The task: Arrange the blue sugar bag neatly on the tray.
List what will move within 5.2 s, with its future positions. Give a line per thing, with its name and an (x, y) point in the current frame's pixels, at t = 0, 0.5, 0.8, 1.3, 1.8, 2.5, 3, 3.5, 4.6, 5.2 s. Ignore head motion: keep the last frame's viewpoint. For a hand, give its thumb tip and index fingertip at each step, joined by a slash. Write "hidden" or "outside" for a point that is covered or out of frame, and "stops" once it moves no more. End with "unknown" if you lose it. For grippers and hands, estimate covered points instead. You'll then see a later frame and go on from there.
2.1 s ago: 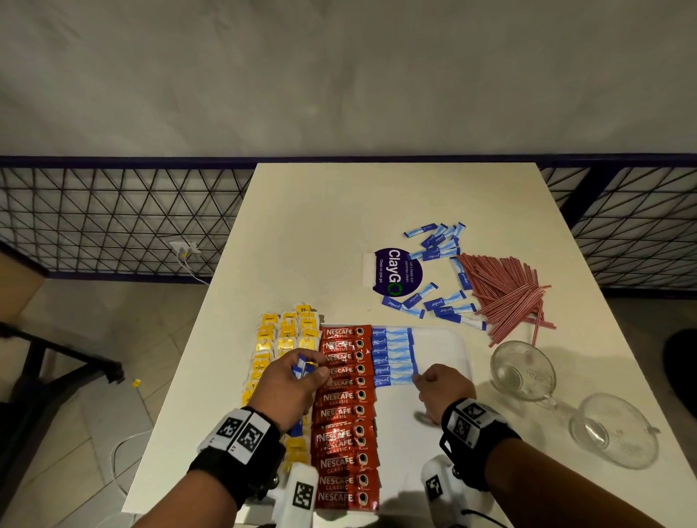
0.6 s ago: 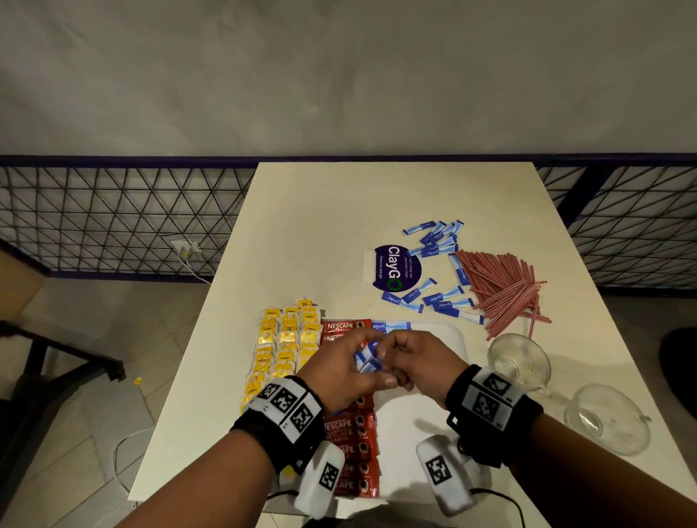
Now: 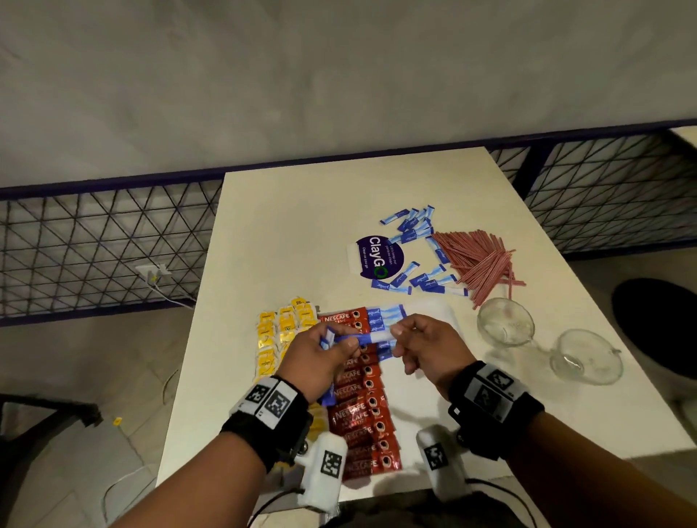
bunch of blue sugar sachets: (328, 342) (346, 338) (357, 339) (325, 358) (315, 368) (317, 371) (320, 371) (312, 376) (369, 350) (354, 350)
blue sugar sachet: (370, 337) (397, 331) (402, 340) (399, 369) (397, 362) (397, 363) (393, 363) (387, 363) (403, 361) (403, 361)
left hand: (354, 339)/(355, 337) (371, 330)/(372, 323) (377, 337)/(377, 329) (344, 357)/(344, 351) (336, 365)/(335, 360) (335, 368)/(335, 363) (339, 368)/(339, 364) (330, 372)/(329, 367) (390, 339)/(391, 353) (374, 337)/(378, 351)
right hand: (390, 326)/(393, 337) (418, 330)/(416, 322) (423, 338)/(424, 336) (427, 371)/(422, 366) (415, 353)/(423, 363) (412, 351)/(423, 363) (396, 357)/(391, 349) (392, 351)/(386, 350) (407, 315)/(409, 326) (413, 319)/(409, 324)

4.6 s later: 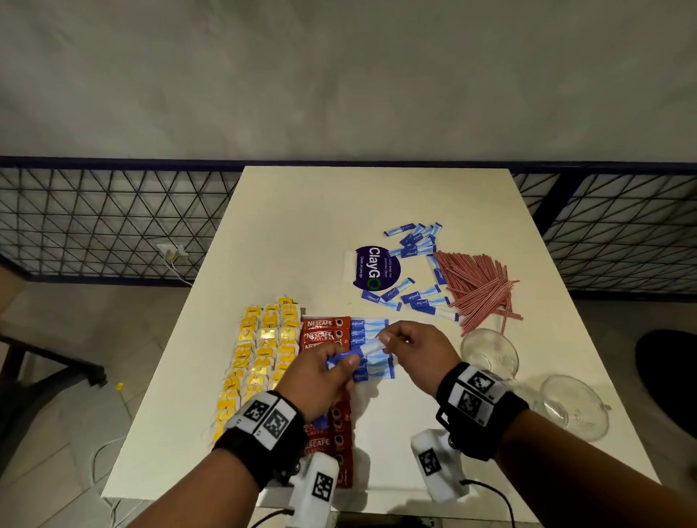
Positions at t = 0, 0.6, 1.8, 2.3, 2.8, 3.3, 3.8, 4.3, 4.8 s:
bunch of blue sugar sachets: (333, 361) (318, 360) (292, 375) (284, 376) (284, 374) (332, 362) (317, 363) (307, 355) (318, 352)
blue sugar sachet: (363, 349) (362, 348) (372, 391) stops
left hand: (357, 355)/(355, 369) (341, 349)/(342, 364) (311, 370)/(314, 362) (302, 374)/(306, 365) (306, 365)/(307, 360) (358, 350)/(356, 353) (341, 351)/(342, 367) (334, 351)/(333, 338) (341, 344)/(342, 363)
right hand: (380, 333)/(380, 344) (384, 338)/(379, 342) (387, 385)/(398, 392) (382, 377)/(398, 388) (381, 363)/(402, 383) (361, 371)/(356, 372) (373, 342)/(374, 346) (376, 342)/(376, 346) (385, 346)/(386, 351)

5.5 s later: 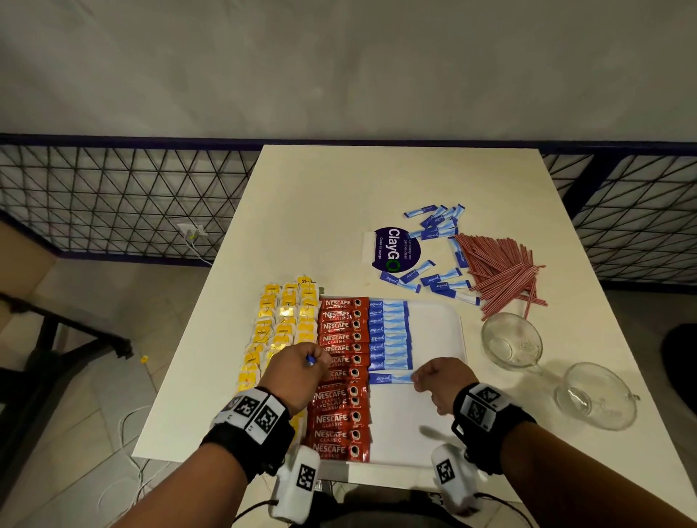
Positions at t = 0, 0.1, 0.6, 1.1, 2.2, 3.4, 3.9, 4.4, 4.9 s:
blue sugar sachet: hidden hidden hidden hidden (406, 345) (390, 386) stops
left hand: (328, 353)/(327, 368) (326, 353)/(324, 368) (319, 355)/(320, 368) (331, 362)/(326, 364) (378, 344)/(387, 341) (234, 376)/(235, 387) (233, 377)/(237, 384) (229, 373)/(229, 386) unknown
right hand: (422, 389)/(416, 388) (417, 387)/(413, 386) (406, 366)/(416, 386) (404, 359)/(424, 385) (432, 345)/(437, 352) (409, 384)/(418, 395) (406, 383)/(420, 396) (413, 379)/(425, 400) unknown

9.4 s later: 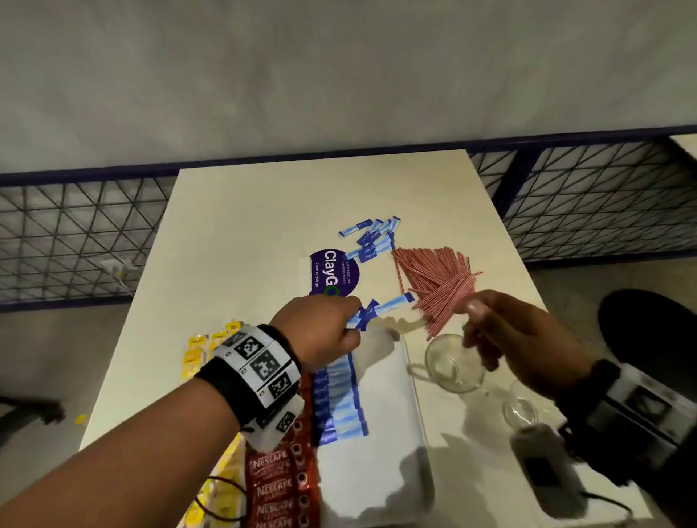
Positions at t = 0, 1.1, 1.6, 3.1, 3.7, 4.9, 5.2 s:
bunch of blue sugar sachets: hidden (280, 408) (231, 449) (276, 466) (261, 440) (266, 432) (244, 441)
blue sugar sachet: hidden (346, 396) (354, 447) hidden (337, 469) stops
blue sugar sachet: hidden hidden hidden (300, 460) (320, 431) (336, 438) (346, 434)

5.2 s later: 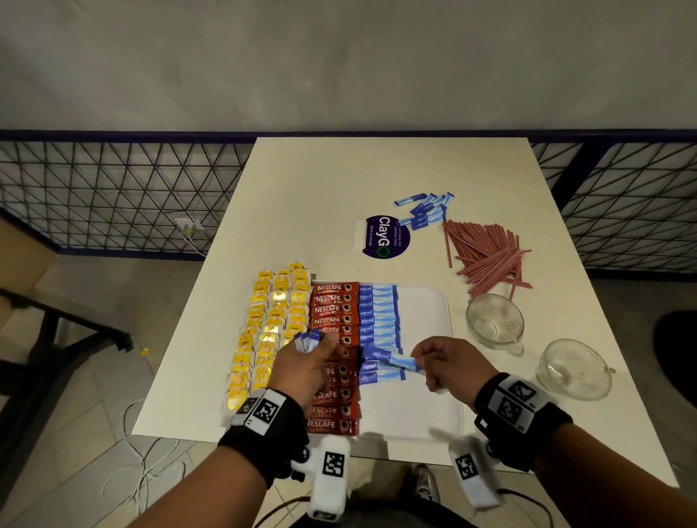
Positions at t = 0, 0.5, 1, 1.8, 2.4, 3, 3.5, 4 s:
bunch of blue sugar sachets: (308, 342) (292, 363) (301, 363) (318, 372) (329, 353) (325, 349) (302, 364) (297, 371)
blue sugar sachet: (390, 358) (381, 388) stops
blue sugar sachet: hidden hidden hidden hidden (367, 353) (373, 352) (384, 404) (380, 397)
left hand: (335, 332)/(339, 350) (318, 354)/(319, 366) (329, 353)/(327, 371) (343, 363)/(334, 387) (349, 355)/(351, 355) (352, 355)/(349, 344) (329, 368)/(323, 361) (323, 376)/(319, 369)
right hand: (420, 362)/(415, 363) (411, 380)/(404, 390) (389, 389)/(382, 380) (357, 362)/(356, 366) (383, 343)/(384, 352) (395, 348)/(394, 347) (402, 399)/(410, 401) (397, 389)/(411, 397)

